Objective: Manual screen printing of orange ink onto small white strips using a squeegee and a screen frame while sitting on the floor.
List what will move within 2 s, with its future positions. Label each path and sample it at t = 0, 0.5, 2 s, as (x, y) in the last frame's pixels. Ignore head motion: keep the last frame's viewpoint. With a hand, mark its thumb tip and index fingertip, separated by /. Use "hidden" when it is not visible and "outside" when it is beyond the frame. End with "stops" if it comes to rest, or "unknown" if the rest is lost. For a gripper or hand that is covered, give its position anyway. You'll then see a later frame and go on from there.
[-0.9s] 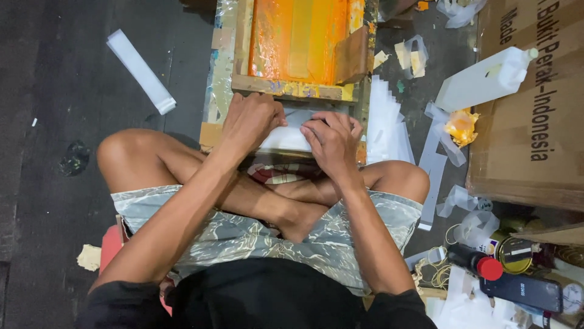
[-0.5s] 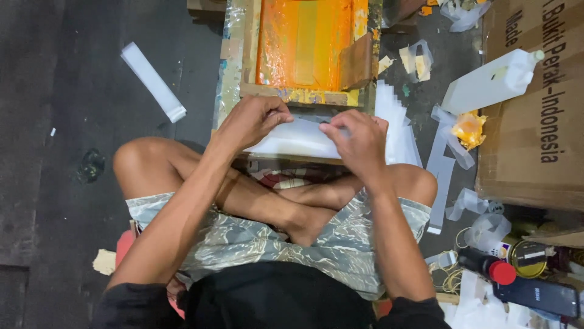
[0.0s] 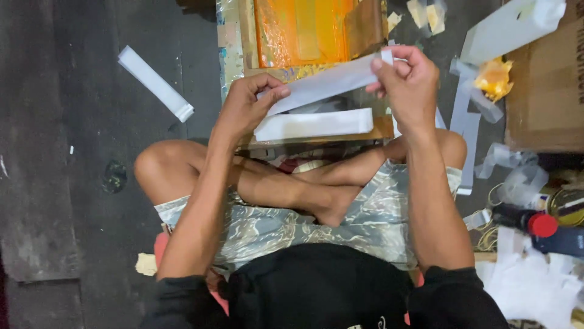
translucent white strip: (327, 82) (300, 83) (319, 50)
wooden screen frame with orange ink: (308, 37) (308, 37) outside
left hand: (287, 92)/(287, 95) (256, 78)/(255, 76) outside
right hand: (377, 65)/(382, 55) (356, 77)/(359, 74) (323, 89)/(326, 79)

